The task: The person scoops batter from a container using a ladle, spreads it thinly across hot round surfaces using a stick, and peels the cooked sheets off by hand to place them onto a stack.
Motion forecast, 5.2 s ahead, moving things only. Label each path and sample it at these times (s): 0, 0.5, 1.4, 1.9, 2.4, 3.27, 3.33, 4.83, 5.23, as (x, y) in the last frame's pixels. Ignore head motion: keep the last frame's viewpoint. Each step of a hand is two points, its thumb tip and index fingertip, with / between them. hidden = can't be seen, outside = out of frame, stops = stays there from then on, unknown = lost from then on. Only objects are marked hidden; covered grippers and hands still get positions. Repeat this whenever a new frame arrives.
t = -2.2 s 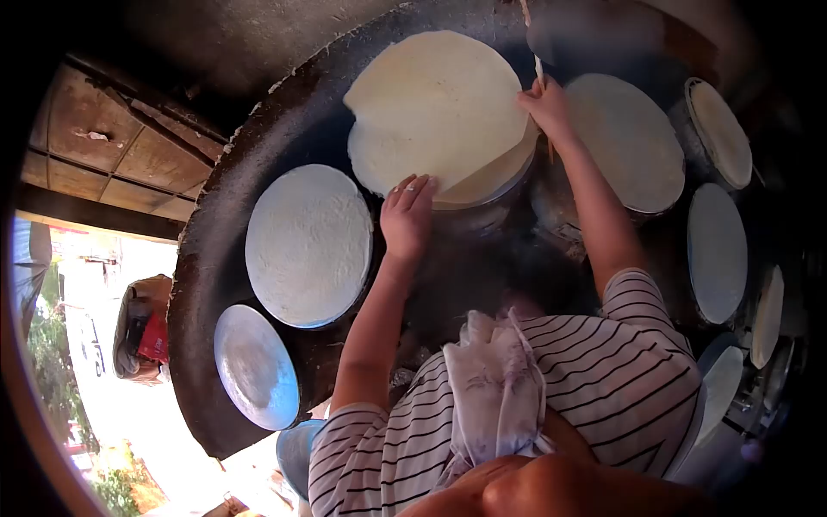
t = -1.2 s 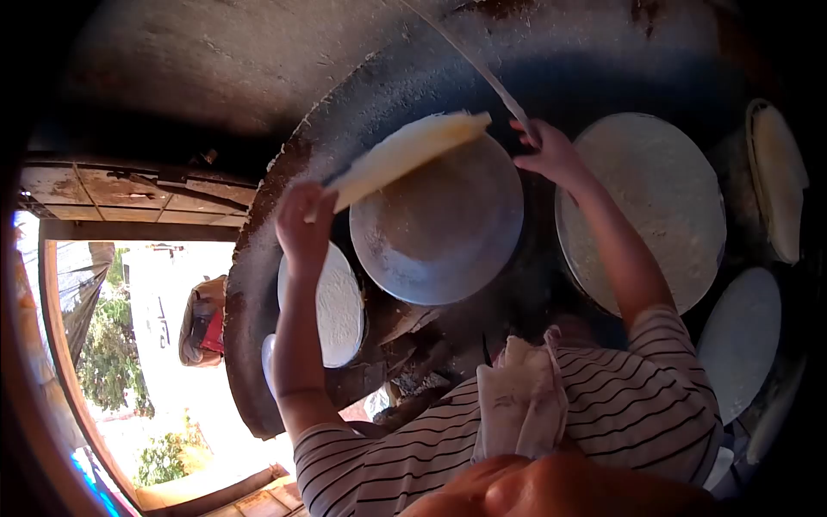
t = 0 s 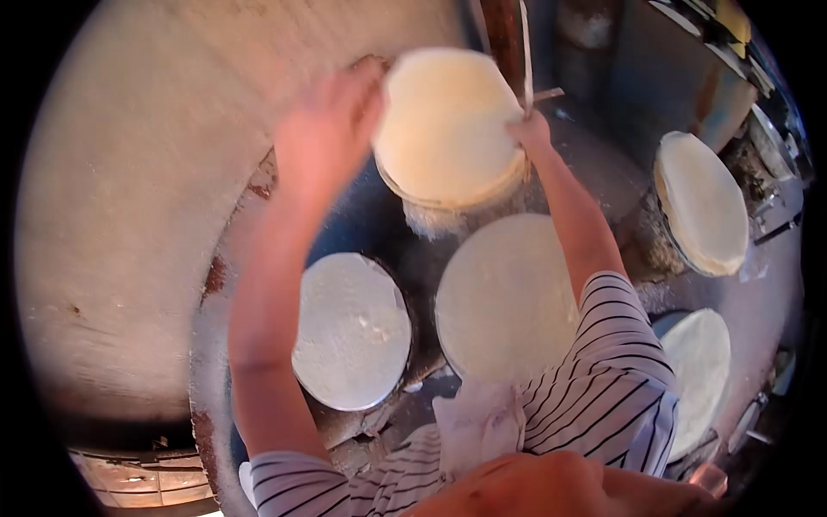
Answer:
long flat wooden spreading stick: (527, 58) (533, 83) (758, 363) (791, 347) (565, 51) (547, 61) (550, 79) outside outside
thin round cooked sheet: (448, 125) (457, 142) (457, 142) (457, 142) (457, 142) hidden hidden hidden hidden
thin round cooked sheet: (696, 375) (696, 375) (689, 383) (683, 326) (441, 97) (474, 133) stops
left hand: (376, 100)/(364, 76) (395, 238)/(390, 224) (687, 337)/(680, 332) (615, 307)/(611, 304) (333, 129)/(335, 117) (296, 406)/(289, 393) (301, 435)/(292, 424) outside outside
right hand: (507, 125)/(521, 120) (529, 137)/(533, 134) (734, 399)/(737, 403) (752, 387)/(762, 370) (540, 81)/(547, 84) (532, 118)/(531, 114) (540, 118)/(543, 114) outside outside

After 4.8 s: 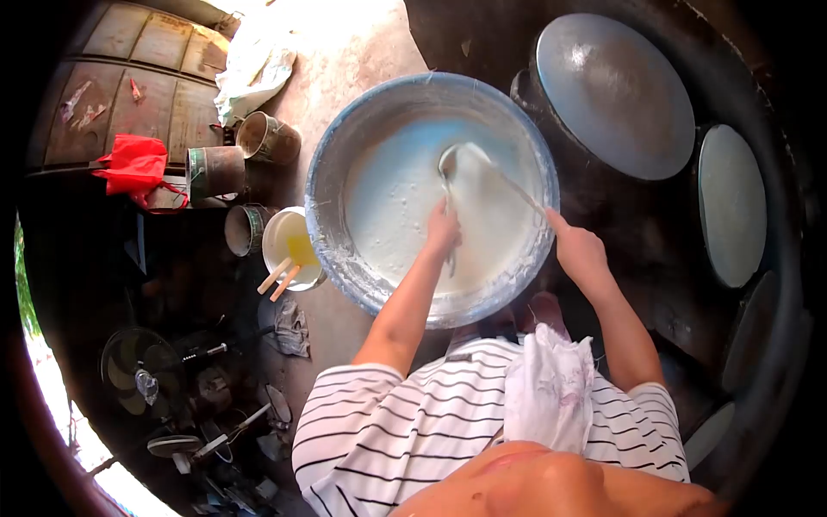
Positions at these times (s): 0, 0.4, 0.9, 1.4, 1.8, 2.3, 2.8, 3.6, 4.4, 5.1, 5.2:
long flat wooden spreading stick: (514, 189) (509, 247) hidden (524, 265) (715, 195) (741, 332) outside outside outside outside outside
metal ladle: (448, 194) (485, 207) hidden (424, 196) (720, 214) hidden outside outside outside outside outside
left hand: (453, 216)/(447, 199) (488, 211)/(490, 220) unknown
right hand: (568, 249)/(553, 222) (532, 287)/(528, 264) outside/(663, 487) (538, 330)/(528, 298) (666, 283)/(684, 248) (687, 374)/(702, 358) outside outside outside outside outside

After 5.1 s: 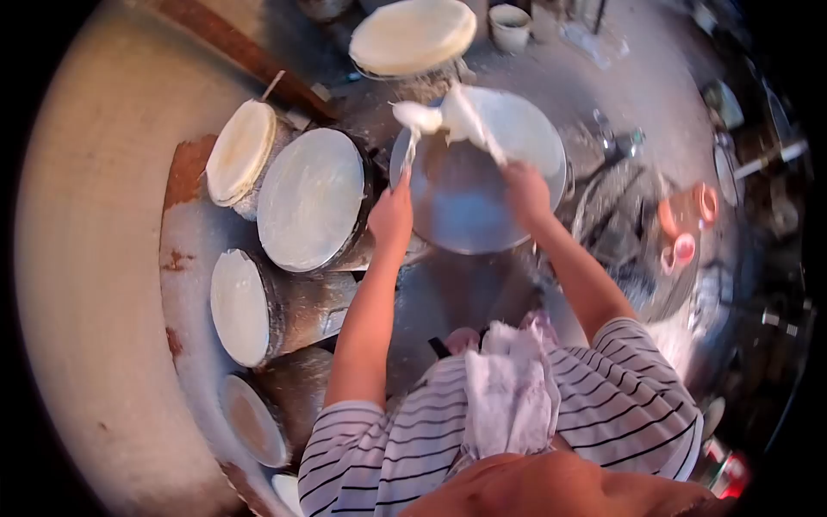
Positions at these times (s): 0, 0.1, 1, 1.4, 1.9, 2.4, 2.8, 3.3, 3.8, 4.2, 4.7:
long flat wooden spreading stick: (482, 131) (471, 125) (485, 155) (475, 162) (543, 161) (527, 210) (409, 245) (463, 247) (509, 210) (478, 279) (576, 207)
metal ladle: (411, 150) (410, 166) (477, 202) (451, 225) (414, 266) (436, 257) (321, 310) (300, 333) (389, 292) (436, 263) (454, 211)
left hand: (408, 195)/(406, 172) (410, 214)/(407, 190) (473, 240)/(488, 277) (444, 250)/(459, 277) (413, 285)/(418, 312) (428, 275)/(429, 302) (312, 305)/(312, 330) (300, 341)/(299, 370) (388, 310)/(381, 339) (433, 281)/(434, 266) (438, 231)/(431, 261)
right hand: (513, 191)/(503, 175) (515, 173)/(504, 160) (536, 169)/(521, 160) (540, 168)/(525, 165) (595, 166)/(578, 159) (589, 229)/(573, 224) (407, 270)/(412, 262) (458, 288)/(463, 274) (521, 247)/(516, 239) (532, 289)/(523, 288) (582, 259)/(582, 236)

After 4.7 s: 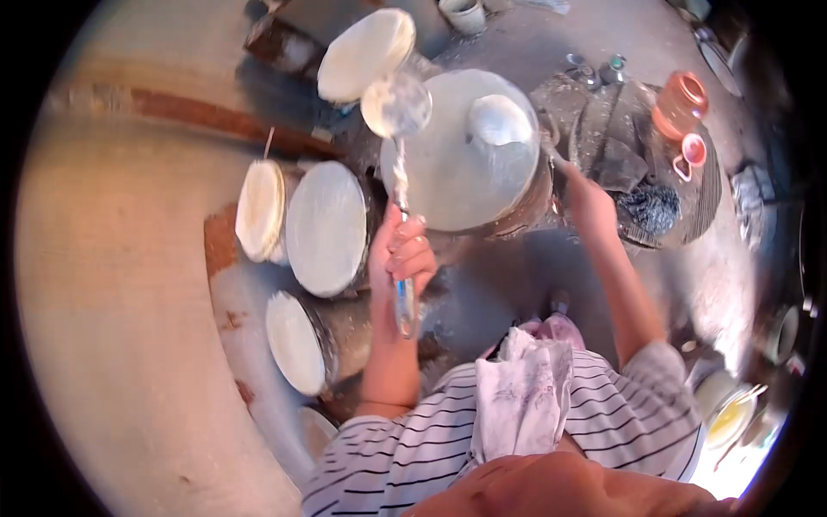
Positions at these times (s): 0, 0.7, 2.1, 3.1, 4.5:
long flat wooden spreading stick: (543, 142) (494, 147) hidden (299, 441) (291, 449)
metal ladle: (401, 181) (400, 180) (279, 467) (304, 459) (314, 479)
left hand: (396, 203)/(394, 229) (399, 175)/(394, 195) (280, 466)/(286, 474) (321, 463)/(313, 462) (321, 477)/(318, 475)
right hand: (571, 189)/(562, 167) (539, 171)/(532, 163) (379, 415)/(368, 404) (325, 443)/(321, 442) (293, 424)/(292, 430)

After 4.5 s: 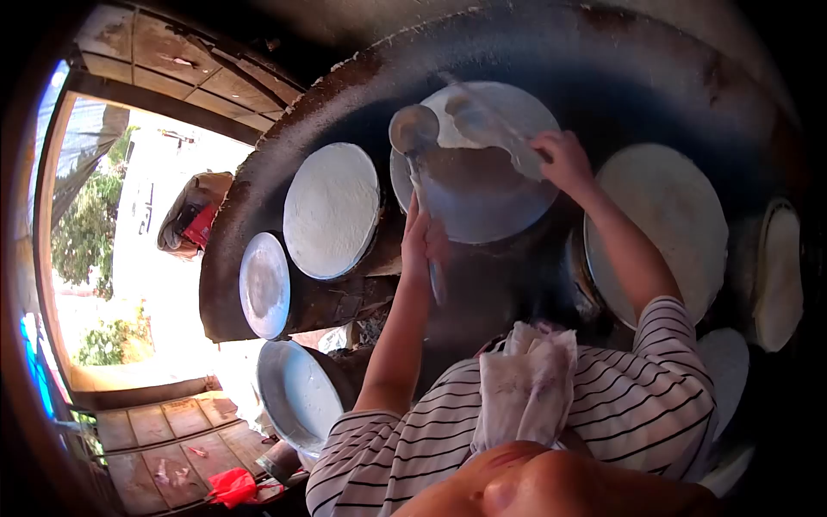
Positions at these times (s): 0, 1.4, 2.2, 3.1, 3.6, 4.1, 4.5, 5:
long flat wooden spreading stick: (491, 114) (494, 178) (424, 224) (491, 234) (532, 200) (545, 199) (509, 236) (444, 220)
metal ladle: (417, 181) (432, 278) (353, 254) (315, 295) (408, 229) (444, 204) (454, 206) (294, 308)
left hand: (422, 212)/(426, 192) (438, 312)/(429, 279) (345, 259)/(342, 281) (312, 302)/(312, 325) (401, 250)/(413, 220) (434, 207)/(420, 227) (462, 202)/(453, 218) (287, 317)/(291, 341)
right hand: (548, 158)/(536, 145) (570, 164)/(550, 159) (447, 272)/(446, 254) (501, 298)/(504, 283) (544, 256)/(547, 238) (555, 253)/(561, 233) (513, 290)/(518, 279) (485, 265)/(492, 247)

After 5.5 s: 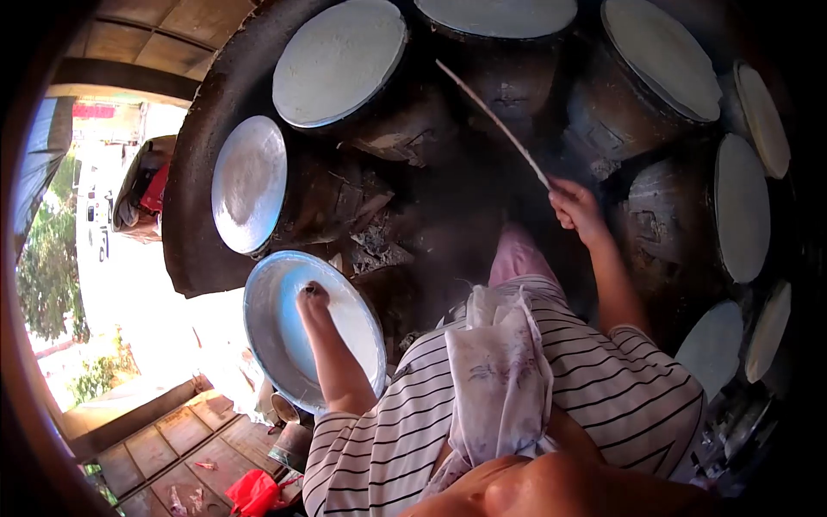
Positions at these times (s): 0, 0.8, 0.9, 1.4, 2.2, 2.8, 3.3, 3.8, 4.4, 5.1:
long flat wooden spreading stick: (498, 124) (692, 102) (691, 103) (675, 85) (724, 95) (765, 124) hidden hidden hidden (319, 239)
metal ladle: (311, 287) hidden hidden hidden hidden hidden hidden hidden hidden (338, 293)
thin round cooked sheet: (662, 57) (662, 57) (662, 57) (662, 57) (662, 57) (690, 42) (727, 19) (781, 119) (766, 102) hidden
left hand: (296, 285)/(303, 276) (512, 116)/(501, 113) (511, 112)/(500, 110) (436, 143)/(431, 137) (630, 78)/(639, 61) (700, 44)/(702, 40) unknown
right hand: (552, 195)/(546, 179) (687, 159)/(687, 157) (688, 157)/(687, 156) (669, 128)/(680, 135) (705, 142)/(706, 140) (747, 147)/(744, 147) unknown

